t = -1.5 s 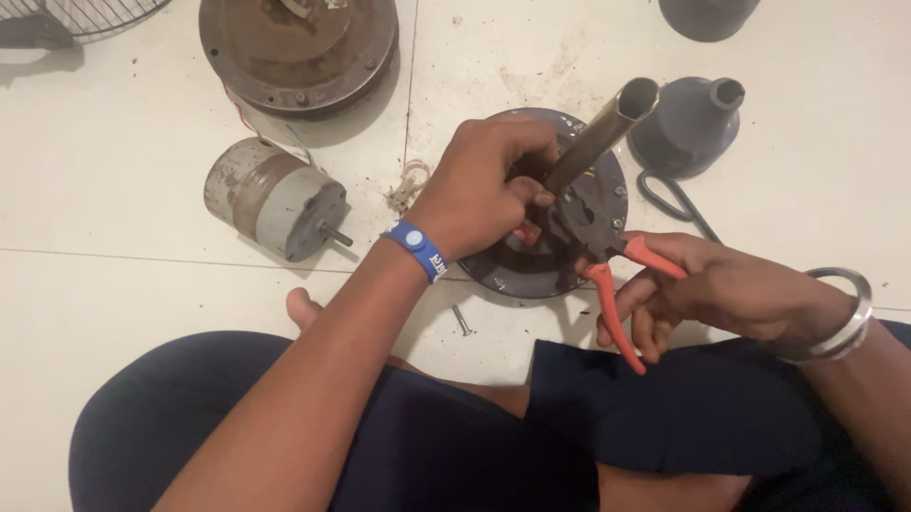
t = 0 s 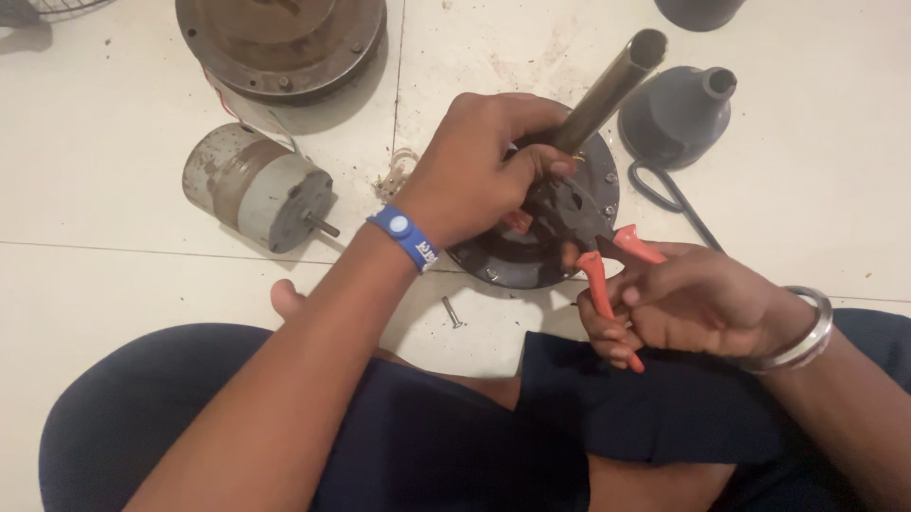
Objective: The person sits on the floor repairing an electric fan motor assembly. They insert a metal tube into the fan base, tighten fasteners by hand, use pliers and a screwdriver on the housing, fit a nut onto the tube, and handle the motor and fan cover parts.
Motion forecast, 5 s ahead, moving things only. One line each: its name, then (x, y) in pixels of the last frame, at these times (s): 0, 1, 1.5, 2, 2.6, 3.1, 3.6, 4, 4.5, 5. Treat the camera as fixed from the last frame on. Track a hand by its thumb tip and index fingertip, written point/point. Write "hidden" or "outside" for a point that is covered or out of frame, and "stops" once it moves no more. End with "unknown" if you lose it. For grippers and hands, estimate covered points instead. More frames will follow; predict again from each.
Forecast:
red-handled pliers: (599, 246) (630, 225) (673, 217) (676, 227) (700, 267) stops
metal tube: (608, 94) (632, 77) (618, 66) (607, 76) (609, 90) (615, 82) (614, 86) (612, 74) stops
left hand: (547, 155)/(573, 141) (586, 147)/(586, 146) (578, 141)/(574, 131) (567, 157)/(572, 142) (559, 162)/(570, 145) (564, 154)/(568, 133) (565, 156)/(568, 136) (563, 149)/(565, 140) (571, 155)/(572, 147) (569, 147)/(563, 135)
right hand: (633, 292)/(569, 272) (650, 258)/(655, 196) (693, 223)/(685, 176) (677, 254)/(691, 226) (585, 199)/(584, 184) (567, 179)/(562, 163) (558, 177)/(553, 175) (559, 188)/(563, 165) (570, 177)/(572, 157) (564, 175)/(562, 159)

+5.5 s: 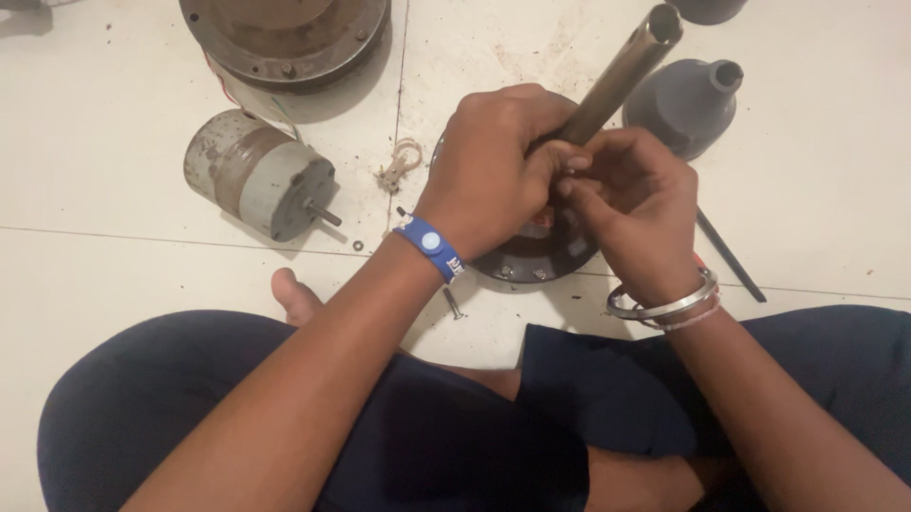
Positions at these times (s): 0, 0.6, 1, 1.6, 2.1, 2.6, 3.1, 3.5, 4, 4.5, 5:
metal tube: (619, 77) (621, 72) (624, 76) (620, 72) (621, 72) (620, 70) (622, 69) (620, 68) (620, 69) (616, 71) (595, 106)
left hand: (571, 148)/(575, 142) (575, 147)/(574, 132) (578, 150)/(576, 131) (576, 148)/(571, 129) (580, 145)/(574, 126) (581, 144)/(573, 128) (582, 145)/(573, 131) (579, 144)/(574, 129) (583, 138)/(570, 125) (572, 146)/(569, 129) (563, 170)/(563, 153)
right hand: (569, 184)/(577, 149) (567, 184)/(566, 137) (569, 185)/(567, 142) (564, 184)/(565, 141) (565, 185)/(565, 139) (564, 185)/(564, 142) (568, 186)/(568, 139) (566, 184)/(566, 137) (564, 180)/(561, 141) (564, 175)/(557, 146) (581, 191)/(560, 160)

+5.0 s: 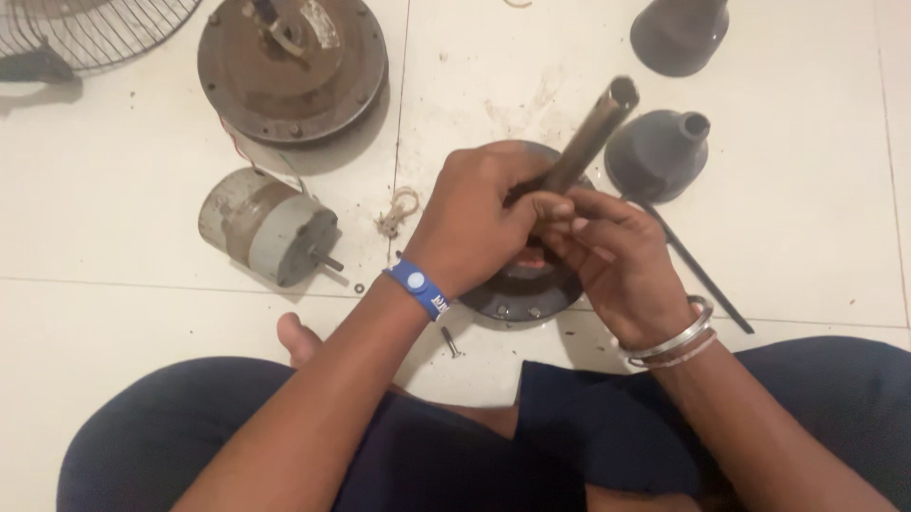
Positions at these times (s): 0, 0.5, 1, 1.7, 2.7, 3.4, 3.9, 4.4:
metal tube: (587, 142) (561, 174) (545, 166) (558, 184) (674, 116) (563, 164) (385, 230) hidden
left hand: (559, 203)/(558, 187) (510, 225)/(537, 190) (500, 220)/(518, 191) (506, 218)/(523, 195) (361, 195)/(366, 186) (531, 163)/(519, 159) (393, 204)/(378, 162) (379, 185)/(380, 172)
right hand: (578, 222)/(556, 193) (551, 229)/(532, 210) (542, 220)/(529, 205) (533, 232)/(535, 221) (605, 183)/(600, 179) (578, 243)/(567, 224) (533, 287)/(519, 271) (522, 292)/(508, 288)

